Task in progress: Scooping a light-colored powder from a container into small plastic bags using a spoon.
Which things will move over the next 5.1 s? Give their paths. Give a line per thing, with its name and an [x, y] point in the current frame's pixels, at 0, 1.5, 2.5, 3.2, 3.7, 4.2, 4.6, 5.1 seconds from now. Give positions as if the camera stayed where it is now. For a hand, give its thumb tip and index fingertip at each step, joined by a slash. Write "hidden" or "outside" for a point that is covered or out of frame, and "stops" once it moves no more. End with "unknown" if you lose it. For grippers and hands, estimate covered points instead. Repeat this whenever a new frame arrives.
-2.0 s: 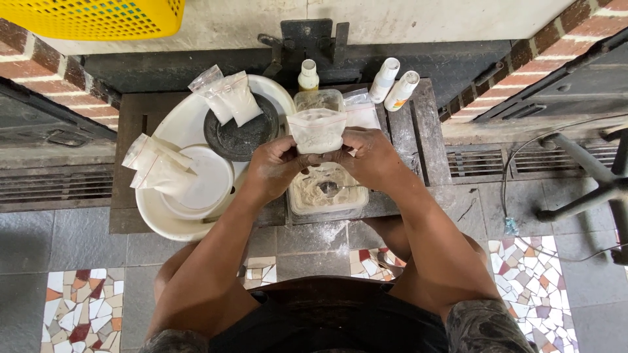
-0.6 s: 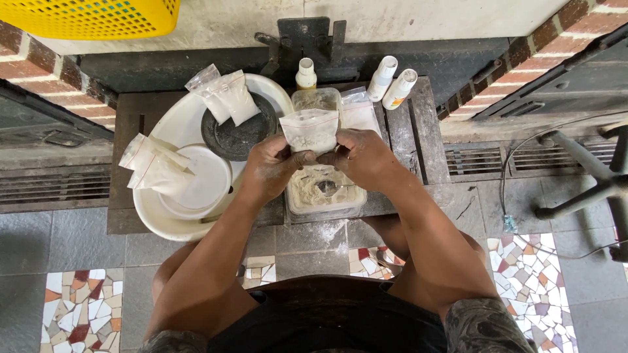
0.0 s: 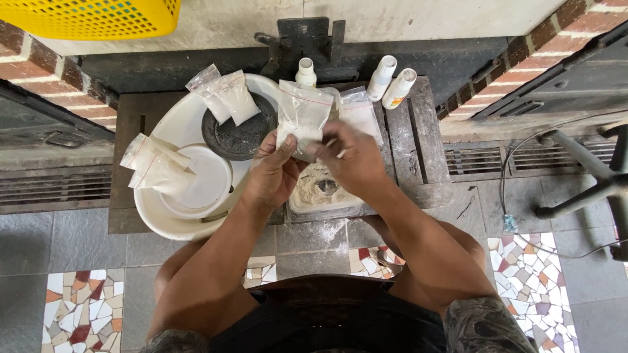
small zip bag of white powder: [303, 118] [279, 107] [279, 111] [278, 117] [283, 126] [289, 129] [299, 132] [278, 118]
white plastic spoon: hidden [342, 133] [340, 118] [354, 106] [363, 101] [356, 108] [335, 119] [364, 98]
left hand: [292, 137]/[294, 132] [241, 112]/[257, 106] [238, 115]/[254, 108] [235, 115]/[256, 117] [246, 116]/[262, 115] [250, 117]/[271, 122] [261, 125]/[281, 126] [234, 119]/[260, 115]
right hand: [312, 151]/[320, 138] [357, 130]/[361, 115] [353, 112]/[350, 111] [390, 97]/[377, 99] [425, 86]/[411, 93] [408, 93]/[390, 101] [366, 118]/[356, 122] [412, 92]/[394, 94]

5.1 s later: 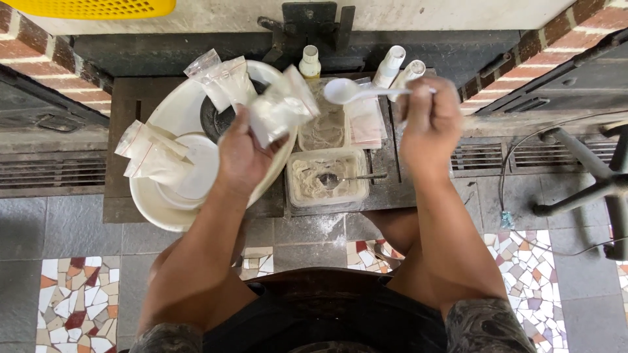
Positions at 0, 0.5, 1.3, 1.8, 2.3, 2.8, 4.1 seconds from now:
white plastic spoon: [373, 90] [337, 104] [338, 107] [342, 106] [340, 110] [341, 110] [370, 88]
right hand: [424, 85]/[405, 86] [351, 112]/[346, 106] [354, 106]/[348, 103] [359, 104]/[353, 100] [356, 106]/[350, 104] [354, 109]/[348, 106] [431, 78]/[414, 84]

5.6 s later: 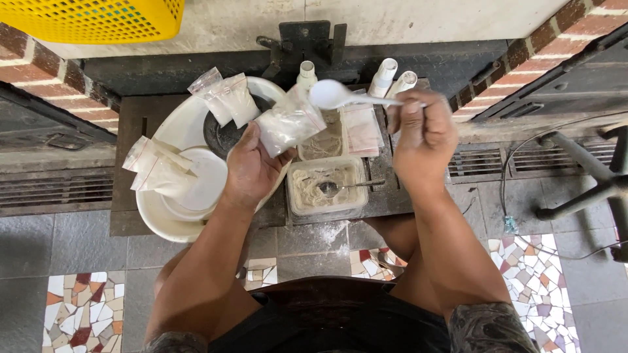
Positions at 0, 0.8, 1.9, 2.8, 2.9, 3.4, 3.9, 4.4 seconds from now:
small zip bag of white powder: [289, 123] [280, 117] [285, 124] [277, 116] [268, 112] [274, 116] [275, 118] [280, 120]
white plastic spoon: [362, 98] [342, 120] [360, 103] [368, 97] [357, 105] [332, 123] [336, 118] [363, 97]
left hand: [249, 123]/[269, 116] [239, 119]/[262, 113] [242, 120]/[269, 118] [235, 120]/[264, 113] [228, 115]/[255, 110] [231, 115]/[260, 112] [233, 118]/[260, 114] [237, 119]/[261, 117]
right hand: [417, 98]/[397, 101] [351, 125]/[349, 120] [415, 95]/[400, 97] [426, 94]/[406, 94] [395, 99]/[383, 103] [344, 128]/[341, 123] [351, 122]/[344, 114] [415, 91]/[403, 91]

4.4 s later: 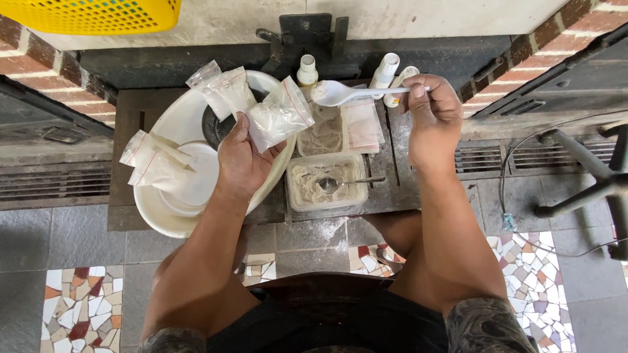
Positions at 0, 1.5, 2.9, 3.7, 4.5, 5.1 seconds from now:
white plastic spoon: [365, 92] [347, 106] [361, 94] [341, 115] stops
left hand: [237, 114]/[260, 111] [230, 111]/[258, 109] [234, 113]/[259, 111] [246, 118]/[272, 118] stops
right hand: [419, 86]/[406, 86] [361, 110]/[355, 106] [415, 88]/[399, 85] [374, 113]/[360, 114] [381, 117]/[365, 115] [389, 112]/[373, 110]

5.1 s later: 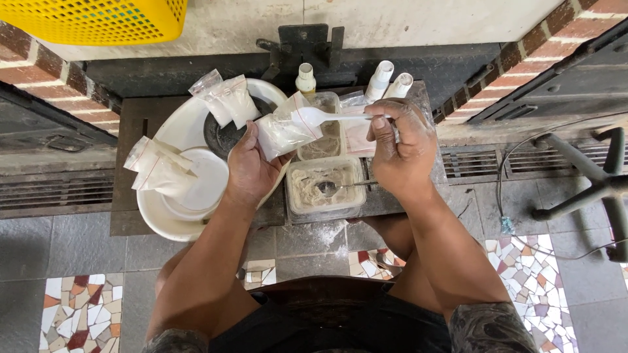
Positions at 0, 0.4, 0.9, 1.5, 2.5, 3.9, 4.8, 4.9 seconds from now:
small zip bag of white powder: [287, 126] [282, 122] [282, 122] [287, 125] [339, 117] [314, 128] [297, 119] [293, 115]
white plastic spoon: [341, 117] [361, 99] [345, 129] [331, 143] stops
left hand: [246, 121]/[273, 120] [240, 120]/[268, 118] [240, 119]/[268, 118] [247, 122]/[272, 118] [276, 128]/[287, 122] [313, 143]/[308, 126] [260, 122]/[277, 119] [255, 120]/[273, 115]
right hand: [384, 114]/[368, 112] [418, 101]/[402, 95] [361, 125]/[356, 123] [347, 116]/[349, 106] [352, 115]/[350, 119] [351, 119]/[351, 119] [357, 116]/[364, 105] [358, 129]/[369, 116]

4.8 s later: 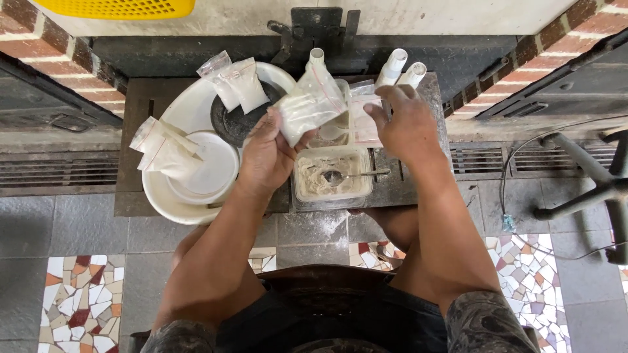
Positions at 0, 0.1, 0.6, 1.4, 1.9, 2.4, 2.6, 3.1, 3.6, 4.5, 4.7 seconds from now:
small zip bag of white powder: [308, 104] [304, 100] [291, 94] [289, 94] [290, 94] [290, 94] [289, 94] [289, 95] [288, 98] [290, 103] [292, 106]
white plastic spoon: [341, 130] [341, 130] [347, 127] [340, 101] [338, 103] [343, 102] [344, 104] [346, 100] [351, 102] [375, 73] [371, 80]
left hand: [271, 105]/[288, 103] [266, 103]/[284, 99] [247, 102]/[266, 97] [247, 99]/[266, 94] [248, 100]/[267, 95] [247, 100]/[267, 94] [248, 99]/[267, 93] [249, 101]/[267, 94] [250, 102]/[268, 97] [254, 104]/[266, 98] [257, 105]/[272, 100]
right hand: [370, 104]/[377, 92] [369, 118]/[380, 104] [369, 127]/[369, 124] [349, 112]/[343, 108] [347, 116]/[343, 108] [351, 108]/[350, 104] [352, 108]/[352, 104] [355, 105]/[352, 103] [364, 106]/[359, 105] [440, 71]/[425, 78] [429, 77]/[414, 82]

